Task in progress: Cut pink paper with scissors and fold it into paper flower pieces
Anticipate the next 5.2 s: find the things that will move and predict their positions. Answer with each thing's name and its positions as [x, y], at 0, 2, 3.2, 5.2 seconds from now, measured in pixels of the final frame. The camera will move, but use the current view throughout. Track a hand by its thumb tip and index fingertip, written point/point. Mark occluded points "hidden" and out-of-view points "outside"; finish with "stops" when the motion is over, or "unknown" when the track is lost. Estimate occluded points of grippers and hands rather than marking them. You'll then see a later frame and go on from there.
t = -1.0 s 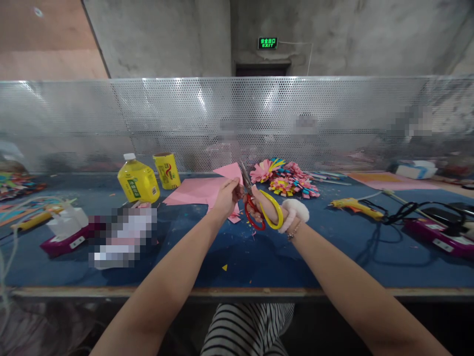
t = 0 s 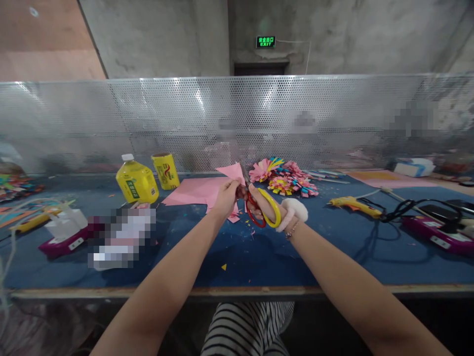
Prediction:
red and yellow scissors: [256, 200] [264, 190] [258, 197] [268, 188]
small pink paper piece: [233, 174] [246, 183] [237, 178] [246, 187]
left hand: [242, 178]/[242, 189] [246, 185]/[244, 188] [242, 182]/[240, 183] [242, 189]/[251, 186]
right hand: [250, 185]/[247, 200] [252, 187]/[257, 190] [247, 197]/[252, 200] [259, 186]/[257, 188]

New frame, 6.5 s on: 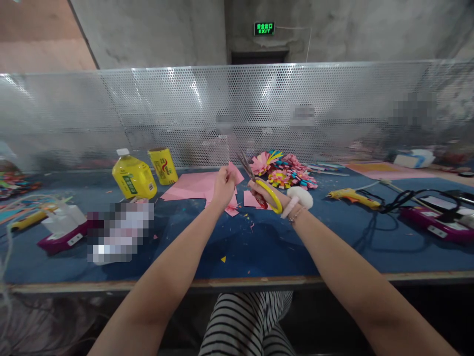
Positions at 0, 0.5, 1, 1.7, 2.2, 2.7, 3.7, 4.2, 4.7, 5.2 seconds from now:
small pink paper piece: hidden [235, 170] [235, 170] [233, 170] [234, 172] [237, 173] [237, 175] [241, 175] [241, 176] [244, 178]

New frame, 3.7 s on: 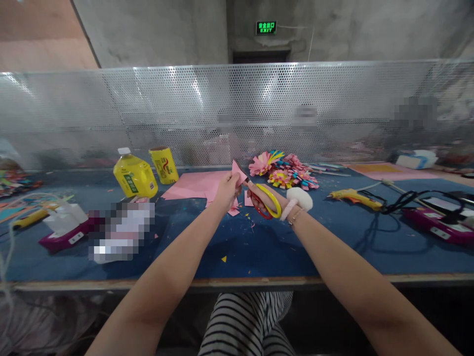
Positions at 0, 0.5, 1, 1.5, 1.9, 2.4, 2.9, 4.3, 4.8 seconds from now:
red and yellow scissors: [258, 194] [259, 193] [259, 192] [260, 190] [260, 189] [261, 197] [264, 205] stops
small pink paper piece: [238, 174] [242, 175] [242, 176] [245, 178] [245, 178] [241, 179] [248, 182] stops
left hand: [241, 174]/[236, 180] [245, 176]/[239, 182] [245, 176]/[239, 182] [248, 178]/[246, 184] [247, 179]/[245, 184] [240, 180]/[240, 181] [248, 183]/[246, 185] [244, 186]/[240, 175] [243, 178]/[245, 180]
right hand: [248, 181]/[249, 197] [250, 180]/[250, 196] [250, 180]/[249, 196] [250, 180]/[251, 195] [250, 181]/[251, 194] [256, 197]/[263, 197] [252, 185]/[251, 189] [257, 186]/[260, 179] [254, 184]/[254, 184]

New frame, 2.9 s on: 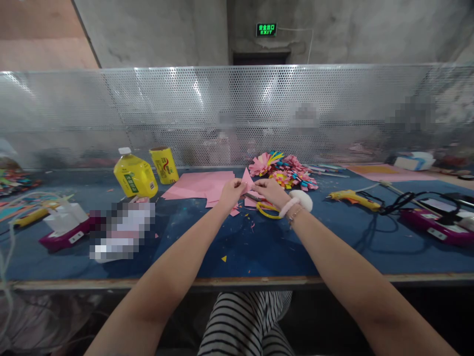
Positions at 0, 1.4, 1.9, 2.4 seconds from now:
left hand: [248, 184]/[246, 186] [244, 186]/[240, 175] [243, 178]/[245, 181] [252, 186]/[254, 180]
right hand: [251, 185]/[251, 190] [256, 186]/[259, 179] [254, 184]/[254, 184] unknown

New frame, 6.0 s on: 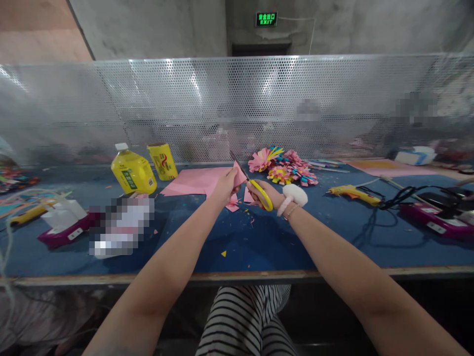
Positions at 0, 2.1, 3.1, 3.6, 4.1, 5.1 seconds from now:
red and yellow scissors: [253, 187] [256, 188] [260, 191] [264, 201] stops
small pink paper piece: [238, 176] [239, 173] [237, 176] [247, 182] stops
left hand: [238, 168]/[238, 175] [239, 168]/[242, 173] [235, 173]/[238, 174] [245, 181]/[243, 180] [249, 188]/[248, 183] [246, 184]/[245, 177]
right hand: [245, 184]/[251, 191] [248, 181]/[254, 194] [258, 192]/[268, 184] [248, 186]/[254, 190] [247, 190]/[262, 188] [253, 183]/[256, 181]

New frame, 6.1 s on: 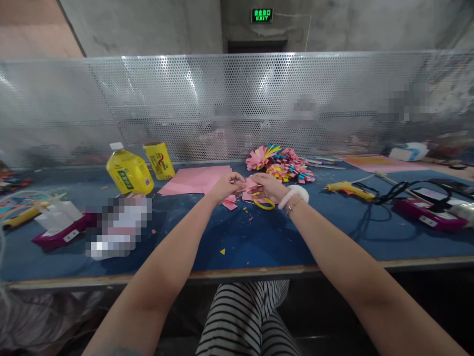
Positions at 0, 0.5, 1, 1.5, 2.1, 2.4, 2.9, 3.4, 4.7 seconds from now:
left hand: [247, 187]/[244, 183] [246, 183]/[244, 177] [246, 184]/[245, 177] [244, 185]/[244, 177] [245, 186]/[244, 173] [246, 179]/[244, 180] [247, 183]/[246, 185] [248, 185]/[246, 188] [242, 172]/[241, 182]

